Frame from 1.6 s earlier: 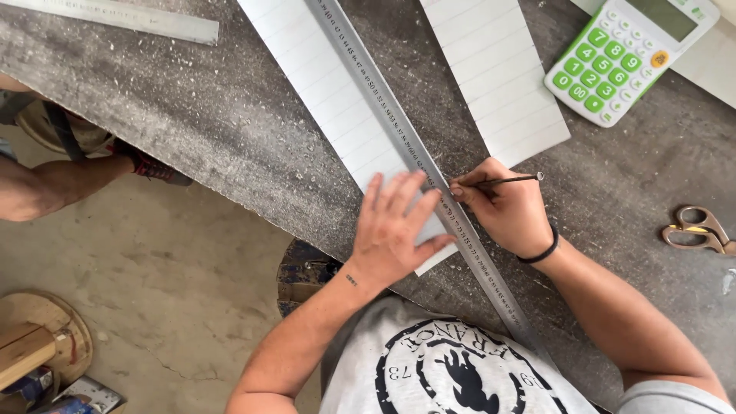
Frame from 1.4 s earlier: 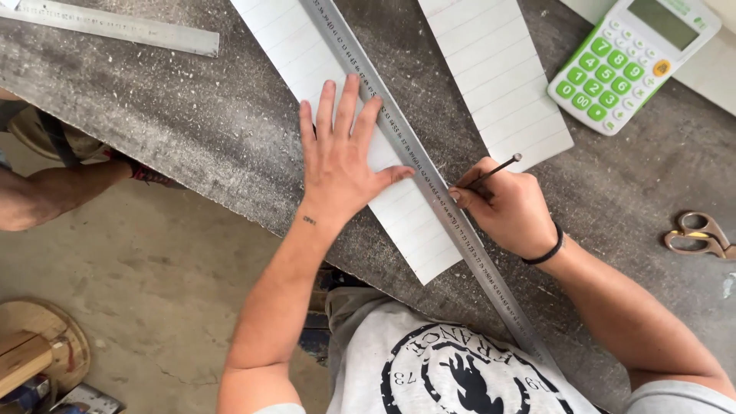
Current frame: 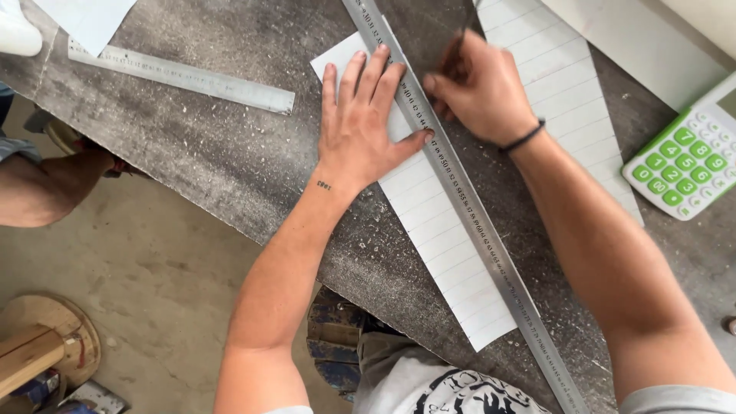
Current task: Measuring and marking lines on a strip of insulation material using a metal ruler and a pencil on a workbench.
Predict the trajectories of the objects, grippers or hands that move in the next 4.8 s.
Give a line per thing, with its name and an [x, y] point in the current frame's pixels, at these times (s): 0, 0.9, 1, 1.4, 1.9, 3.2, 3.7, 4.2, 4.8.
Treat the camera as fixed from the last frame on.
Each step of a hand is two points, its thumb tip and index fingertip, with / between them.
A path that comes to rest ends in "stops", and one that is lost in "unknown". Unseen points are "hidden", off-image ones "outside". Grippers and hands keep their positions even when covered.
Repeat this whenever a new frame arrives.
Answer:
long metal ruler: [443, 161] [443, 161] [439, 148] [437, 158] [535, 226] [468, 152] [477, 156] [465, 156] [452, 157]
thin metal marking tool: [449, 60] [574, 272] [554, 326] hidden hidden [614, 360] [607, 382] [616, 382] [625, 383]
white lined insulation strip: [416, 201] [416, 201] [445, 241] [420, 300] [427, 380] outside stops
white lined insulation strip: [558, 103] [558, 103] [558, 103] [558, 103] [558, 103] [540, 151] [432, 230] [441, 214] [432, 214]
left hand: [431, 132]/[399, 62] [418, 151]/[420, 124] [435, 202]/[439, 171] [431, 329]/[429, 279] [415, 376]/[415, 377] [538, 252]/[541, 240] [466, 351]/[470, 298] [431, 245]/[432, 170] [432, 235]/[423, 162]
right hand: [428, 80]/[438, 72] [543, 258]/[539, 259] [531, 327]/[531, 306] [540, 352]/[527, 328] outside/[539, 379] [592, 343]/[604, 345] [577, 360]/[615, 351] unknown

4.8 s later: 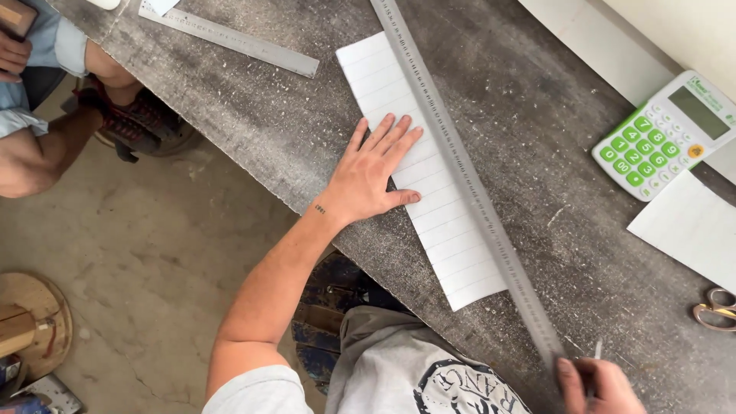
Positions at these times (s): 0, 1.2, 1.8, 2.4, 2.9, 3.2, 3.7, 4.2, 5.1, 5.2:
long metal ruler: [446, 138] [428, 121] [432, 114] [432, 113] [430, 112] [430, 107] [434, 108] [433, 107] [436, 112] [436, 112]
thin metal marking tool: [597, 368] [500, 294] [503, 295] [503, 294] [505, 295] stops
white lined insulation strip: [423, 173] [418, 150] stops
left hand: [422, 198]/[420, 130] [427, 64]/[399, 20] [419, 58]/[406, 24] [418, 56]/[406, 21] [416, 56]/[406, 20] [418, 56]/[408, 20] [420, 53]/[413, 18] [420, 53]/[412, 19] [427, 66]/[412, 21] [426, 66]/[412, 20]
right hand: [565, 362]/[573, 367] [480, 299]/[479, 271] [485, 300]/[480, 270] stops

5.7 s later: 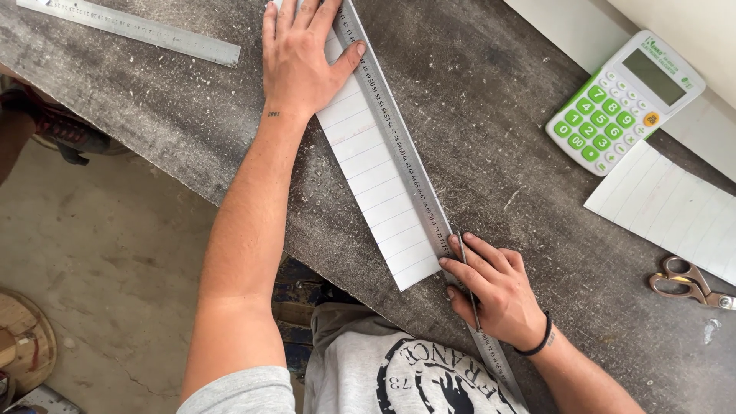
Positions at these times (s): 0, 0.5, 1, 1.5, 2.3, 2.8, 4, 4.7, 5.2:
left hand: [363, 42]/outside [373, 93]/outside [374, 99]/[339, 5] stops

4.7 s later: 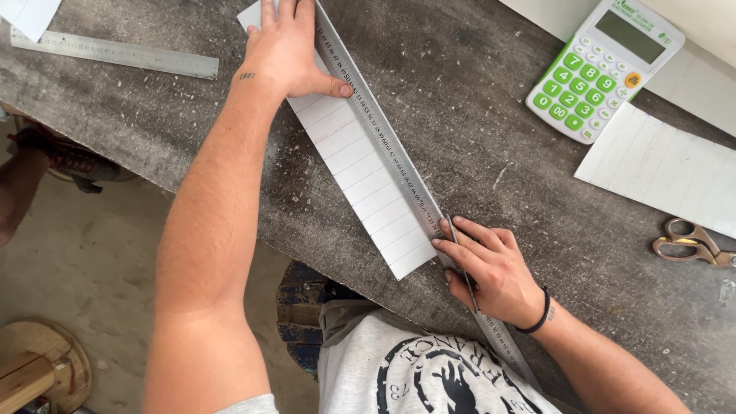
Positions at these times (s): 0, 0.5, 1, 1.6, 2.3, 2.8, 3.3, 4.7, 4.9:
thin metal marking tool: [463, 265] [458, 264] [527, 233] outside outside [354, 17] [397, 64] [426, 98] [429, 95]
right hand: [448, 270]/[436, 245] [446, 270]/[433, 244] [502, 228]/[483, 217] outside outside outside [380, 68]/[392, 64] [401, 106]/[412, 107] [399, 106]/[411, 107]

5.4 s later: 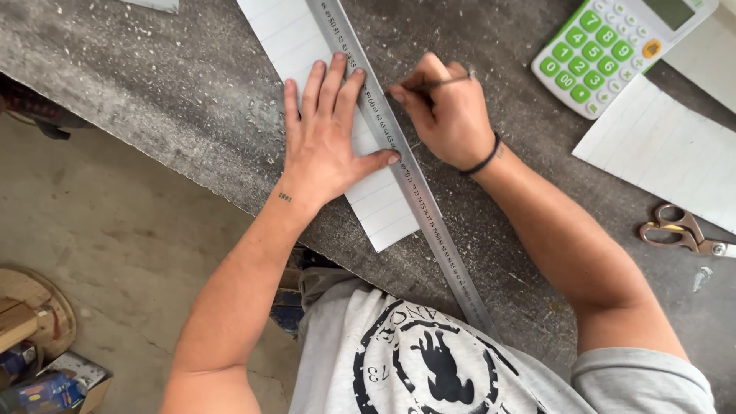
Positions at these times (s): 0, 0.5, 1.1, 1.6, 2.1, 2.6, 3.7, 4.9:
long metal ruler: [344, 34] [344, 34] [344, 34] [344, 34] [344, 34] [344, 34] [396, 90] [414, 80]
thin metal marking tool: [429, 85] [454, 131] [483, 182] [486, 200] [458, 149] [515, 244] [538, 288] [558, 283]
white lined insulation strip: [316, 75] [316, 75] [316, 75] [316, 75] [316, 75] [316, 75] [301, 117] [352, 107]
left hand: [397, 157]/[358, 68] [400, 156]/[359, 69] [401, 158]/[363, 81] [441, 231]/[410, 178] [442, 234]/[411, 179] [435, 244]/[416, 180] [360, 191]/[375, 148] [272, 64]/[259, 45]
right hand: [394, 89]/[412, 92] [425, 149]/[438, 151] [443, 188]/[452, 190] [448, 200]/[450, 200] [427, 167]/[440, 170] [478, 235]/[485, 230] [495, 283]/[525, 273] [521, 281]/[542, 267]

